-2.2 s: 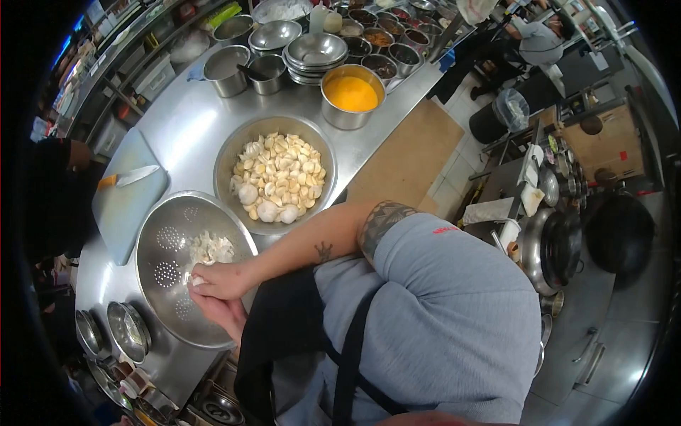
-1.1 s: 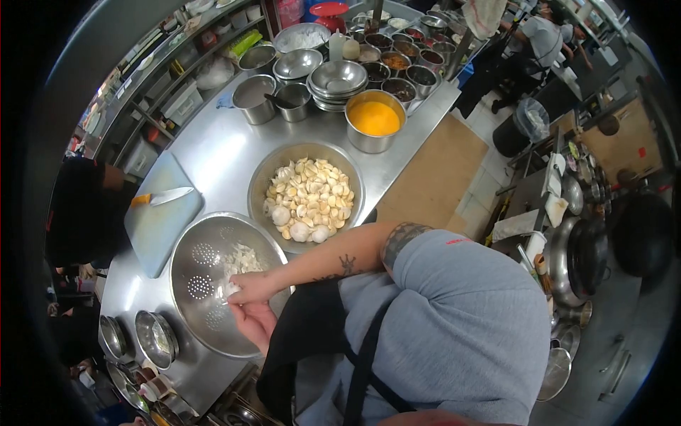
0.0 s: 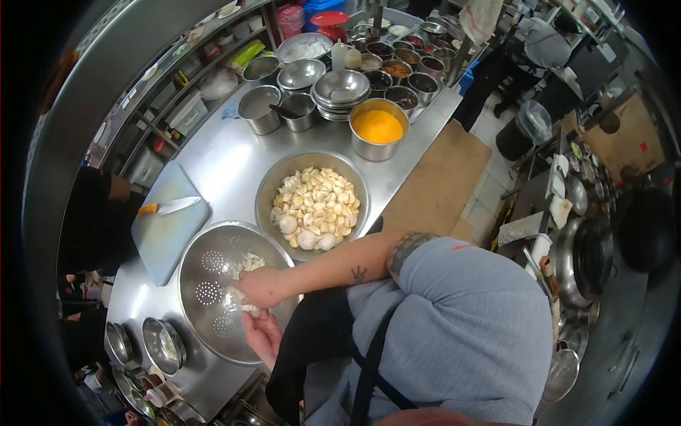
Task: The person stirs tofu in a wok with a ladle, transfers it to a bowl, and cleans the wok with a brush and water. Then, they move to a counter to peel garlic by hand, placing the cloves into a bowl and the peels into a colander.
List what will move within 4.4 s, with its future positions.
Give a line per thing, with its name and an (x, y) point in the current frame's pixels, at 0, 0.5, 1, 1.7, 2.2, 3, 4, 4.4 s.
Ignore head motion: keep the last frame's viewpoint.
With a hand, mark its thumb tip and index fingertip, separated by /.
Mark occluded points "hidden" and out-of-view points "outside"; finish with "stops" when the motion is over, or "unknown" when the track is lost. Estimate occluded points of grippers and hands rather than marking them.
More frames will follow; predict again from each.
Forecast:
small white garlic bulb: (251, 309) (242, 296) (259, 300) (244, 302) (248, 302) (253, 303) (244, 297) (252, 296)
left hand: (240, 311)/(248, 301) (238, 301)/(245, 289) (244, 298)/(247, 290) (235, 307)/(236, 294) (235, 305)/(241, 294) (240, 303)/(243, 294) (235, 304)/(242, 294) (241, 298)/(249, 289)
right hand: (246, 301)/(240, 284) (240, 301)/(247, 296) (246, 287)/(245, 284) (243, 310)/(246, 298) (240, 290)/(253, 296) (240, 298)/(249, 296) (242, 299)/(240, 295) (242, 283)/(246, 292)

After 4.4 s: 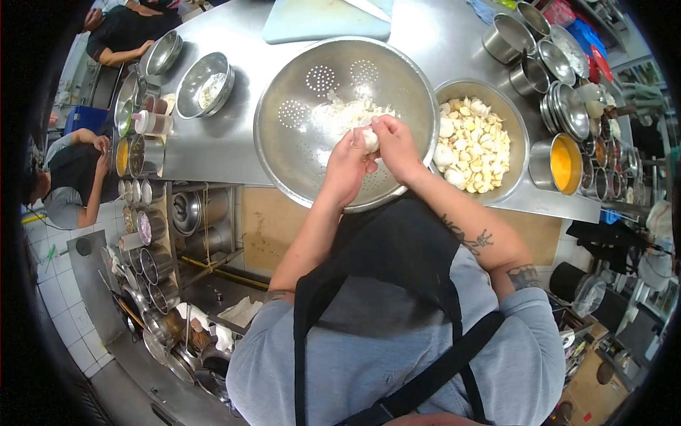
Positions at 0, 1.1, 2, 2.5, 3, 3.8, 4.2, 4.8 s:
small white garlic bulb: (368, 140) (356, 135) (363, 151) (349, 148) (362, 149) (356, 152) (350, 159) (344, 155)
left hand: (360, 130)/(373, 131) (353, 141)/(363, 134) (373, 152)/(371, 146) (361, 150)/(358, 142) (365, 153)/(367, 144) (348, 143)/(356, 145) (359, 150)/(349, 127) (319, 134)/(346, 133)
right hand: (373, 119)/(364, 130) (359, 135)/(357, 131) (371, 135)/(366, 132) (356, 133)/(354, 139) (363, 133)/(358, 140) (357, 144)/(355, 144) (362, 146)/(361, 148) (349, 159)/(350, 152)

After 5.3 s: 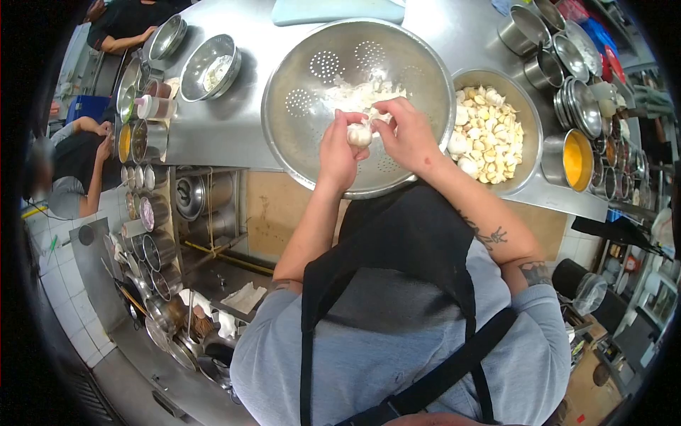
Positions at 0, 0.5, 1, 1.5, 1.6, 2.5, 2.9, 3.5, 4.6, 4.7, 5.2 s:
small white garlic bulb: (360, 134) (458, 90) hidden hidden hidden hidden hidden hidden hidden hidden hidden
round white garlic bulb: (461, 115) (462, 114) (462, 113) (445, 100) (397, 124) (385, 130) (380, 133) (370, 126) (383, 119) (382, 119) (366, 116)
left hand: (338, 114)/(364, 116) (378, 132)/(375, 122) (392, 144)/(389, 132) (373, 124)/(385, 123) (365, 116)/(387, 119) (369, 122)/(377, 126) (376, 119)/(379, 123) (378, 122)/(373, 121) (372, 108)/(385, 107) (374, 111)/(386, 109) (367, 121)/(368, 109)
right hand: (378, 124)/(377, 109) (446, 96)/(456, 80) (469, 124)/(465, 105) (431, 115)/(443, 92) (396, 137)/(401, 110) (387, 149)/(372, 131) (390, 133)/(381, 125) (382, 141)/(389, 143) (392, 106)/(385, 109) (394, 106)/(388, 108) (380, 124)/(384, 124)

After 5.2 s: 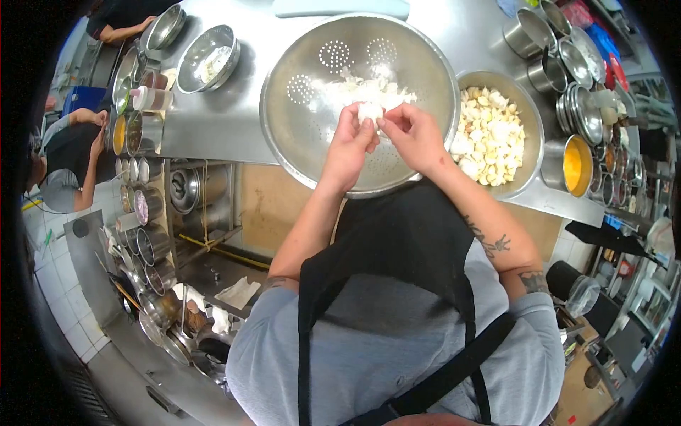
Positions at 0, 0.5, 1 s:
right hand: (383, 123)/(387, 122) (385, 126)/(387, 120) (382, 133)/(384, 145)

